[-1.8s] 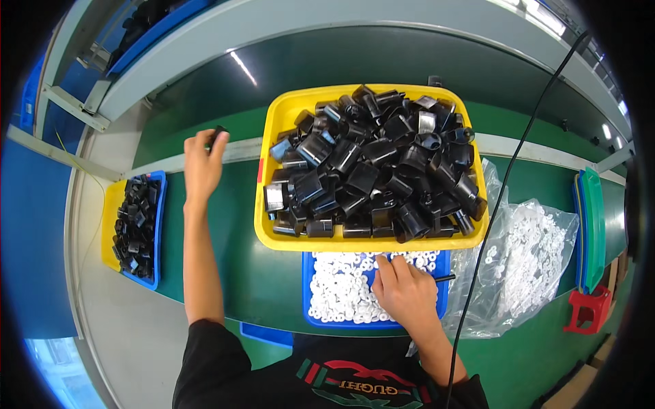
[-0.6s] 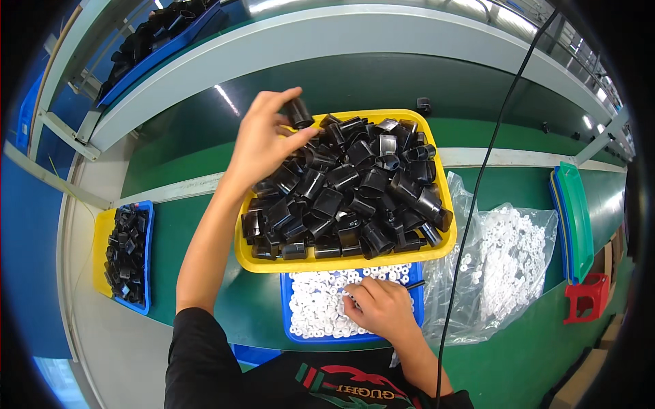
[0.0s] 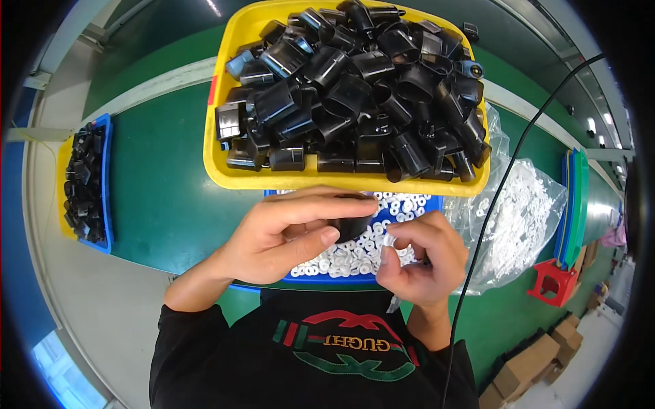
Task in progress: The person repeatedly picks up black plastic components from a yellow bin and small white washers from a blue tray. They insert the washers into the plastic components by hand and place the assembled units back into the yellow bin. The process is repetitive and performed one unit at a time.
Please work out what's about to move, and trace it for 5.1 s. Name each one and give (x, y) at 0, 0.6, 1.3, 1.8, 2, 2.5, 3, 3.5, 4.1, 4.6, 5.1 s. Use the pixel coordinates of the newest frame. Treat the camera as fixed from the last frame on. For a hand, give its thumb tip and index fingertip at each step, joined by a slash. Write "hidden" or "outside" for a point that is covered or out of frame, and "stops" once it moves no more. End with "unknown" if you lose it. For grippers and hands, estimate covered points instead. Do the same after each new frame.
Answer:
black plastic housing: (350, 217) (335, 239) (377, 230) (364, 235) (332, 266) (330, 253) (335, 250) (338, 252) (338, 250) (294, 228) (208, 187)
black rod tool: (427, 223) (412, 223) hidden hidden hidden (380, 272) (342, 243) (343, 248) (392, 240) (424, 234) (434, 222)
small white washer: (389, 240) (339, 234) hidden hidden hidden hidden hidden hidden hidden hidden (212, 169)
left hand: (334, 260)/(367, 196) (347, 259)/(337, 209) (256, 272)/(275, 249) (330, 259)/(341, 207) (349, 278)/(376, 218) (351, 265)/(354, 247) (352, 264)/(353, 240) (355, 266)/(361, 242) (356, 259)/(352, 238) (325, 238)/(314, 228) (266, 210)/(247, 166)
right hand: (382, 244)/(392, 229) (340, 264)/(351, 233) (374, 254)/(391, 224) (366, 256)/(374, 225) (347, 283)/(340, 250) (458, 348)/(454, 346) (346, 313)/(376, 309) (354, 314)/(372, 317) (341, 302)/(359, 305) (393, 284)/(400, 292) (366, 214)/(370, 199)

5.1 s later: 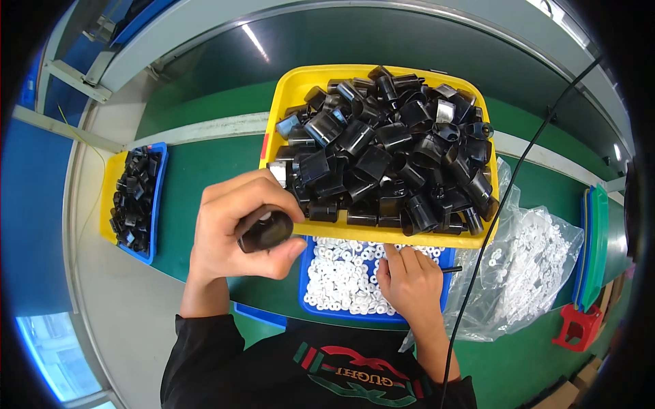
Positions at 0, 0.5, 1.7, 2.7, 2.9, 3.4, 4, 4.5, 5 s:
black plastic housing: (264, 229) (276, 138) (283, 262) (283, 67) (288, 65) (314, 56) (314, 56) hidden hidden
black plastic housing: hidden hidden hidden hidden hidden (345, 94) (284, 170) (343, 272) (352, 293)
black rod tool: (446, 270) (446, 272) (448, 270) (446, 267) (445, 268) (443, 269) (439, 270) (427, 277) (409, 287)
small white washer: hidden hidden hidden hidden hidden hidden hidden (371, 268) (358, 292)
left hand: (301, 249)/(291, 216) (273, 153)/(286, 128) (283, 340)/(339, 221) (292, 74)/(284, 61) (296, 73)/(290, 58) (326, 92)/(353, 84) (290, 188)/(295, 159) (346, 294)/(344, 257) (344, 327)/(363, 281)
right hand: (387, 262)/(390, 248) (390, 264)/(393, 261) (391, 265)/(388, 253) (389, 265)/(392, 265) (387, 266)/(391, 265) (382, 266)/(387, 266) (379, 269)/(383, 267) (388, 290)/(383, 272) (350, 310)/(355, 289)

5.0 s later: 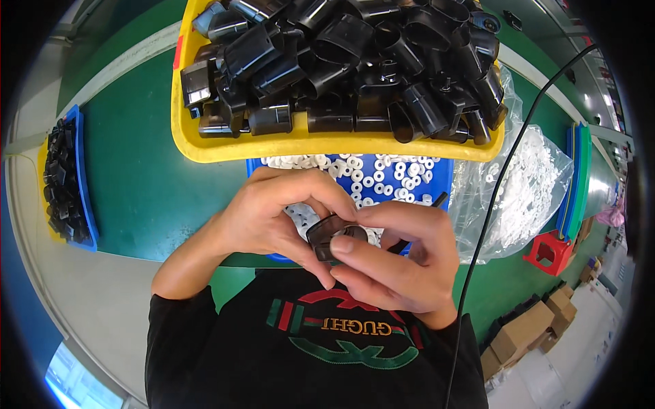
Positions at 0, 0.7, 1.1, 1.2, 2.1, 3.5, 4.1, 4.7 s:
black plastic housing: (334, 237) (325, 225) (320, 221) (319, 222) (323, 223) (208, 199) outside outside
black rod tool: (420, 224) (419, 223) (384, 256) (356, 238) hidden hidden (409, 184) (413, 185)
small white washer: (345, 236) hidden hidden hidden hidden (228, 188) hidden hidden
left hand: (329, 283)/(347, 216) (343, 234)/(354, 207) (341, 241)/(335, 213) (343, 242)/(339, 211) (351, 243)/(350, 212) (208, 274)/(258, 177) outside outside
right hand: (336, 262)/(342, 236) (422, 315)/(446, 294) (464, 380)/(485, 358) (408, 343)/(441, 337) (364, 272)/(386, 283) (365, 206)/(365, 199) (342, 187)/(343, 179) (336, 188)/(341, 179)

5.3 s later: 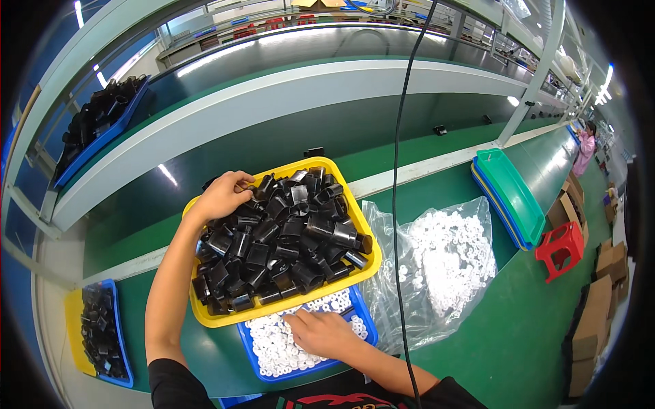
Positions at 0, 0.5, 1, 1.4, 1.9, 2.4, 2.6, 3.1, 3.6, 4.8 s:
black plastic housing: (249, 191) (248, 199) (214, 254) (273, 322) (286, 334) (289, 338) (289, 338) (288, 342) (292, 340) (293, 346)
black rod tool: (345, 312) (345, 312) (346, 312) (333, 343) (329, 343) (325, 344) (326, 345) (303, 318) (272, 328) hidden
left hand: (249, 192)/(251, 182) (239, 202)/(246, 188) (211, 271)/(219, 238) (283, 338)/(273, 304) (290, 351)/(271, 327) (287, 356)/(271, 332) (285, 356)/(271, 331) (295, 349)/(296, 333) (306, 343)/(295, 328) (307, 346)/(295, 332)
right hand: (298, 331)/(298, 325) (298, 332)/(301, 329) (301, 336)/(305, 332) (304, 337)/(303, 322) (299, 350)/(300, 329) (289, 354)/(286, 321) (289, 355)/(286, 322) (318, 353)/(318, 352) (288, 358)/(299, 356) (287, 369)/(296, 361)

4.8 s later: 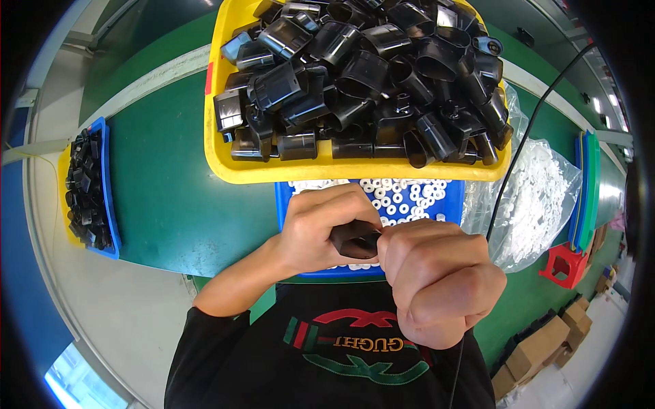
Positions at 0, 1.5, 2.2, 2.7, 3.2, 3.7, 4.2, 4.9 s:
black plastic housing: (357, 239) (268, 198) outside outside outside outside stops
black plastic housing: hidden hidden hidden hidden (319, 3) (314, 5) (317, 2) outside
black rod tool: hidden (443, 208) (424, 198) (418, 198) (420, 198) (422, 201) stops
left hand: (378, 245)/(375, 223) (319, 196)/(287, 170) (239, 1)/outside outside (310, 15)/outside (314, 17)/outside (318, 20)/outside (311, 0)/outside
right hand: (387, 327)/(405, 312) (387, 218)/(388, 218) (361, 214)/(367, 212) (351, 215)/(360, 212) (358, 213)/(361, 203) (359, 215)/(356, 203) stops

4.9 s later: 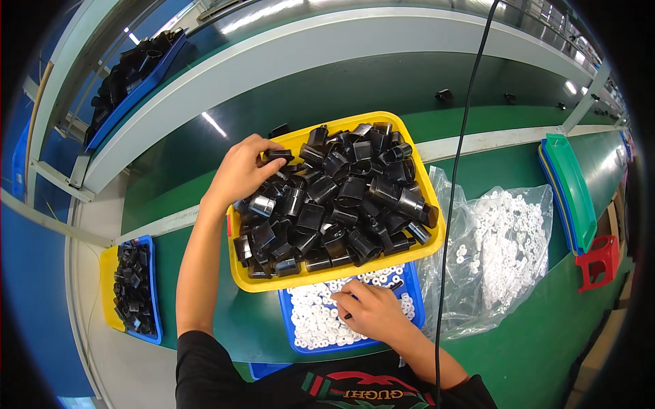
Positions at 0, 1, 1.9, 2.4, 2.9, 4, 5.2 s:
black plastic housing: (276, 155) (293, 310) (327, 320) (342, 322) (344, 325) (323, 309) (318, 311)
black rod tool: (393, 287) (381, 305) (366, 336) (366, 338) (377, 342) (299, 308) (301, 305)
small white washer: hidden (351, 303) (344, 318) (339, 328) hidden hidden hidden
left hand: (279, 164)/(279, 149) (270, 311)/(313, 286) (323, 330)/(314, 306) (323, 323)/(313, 305) (323, 324)/(318, 305) (340, 320)/(324, 298) (333, 322)/(320, 303)
right hand: (344, 310)/(339, 298) (343, 314)/(348, 297) (327, 340)/(321, 309) (339, 327)/(340, 302) (346, 338)/(335, 306) (308, 335)/(336, 340) (312, 333)/(342, 336)

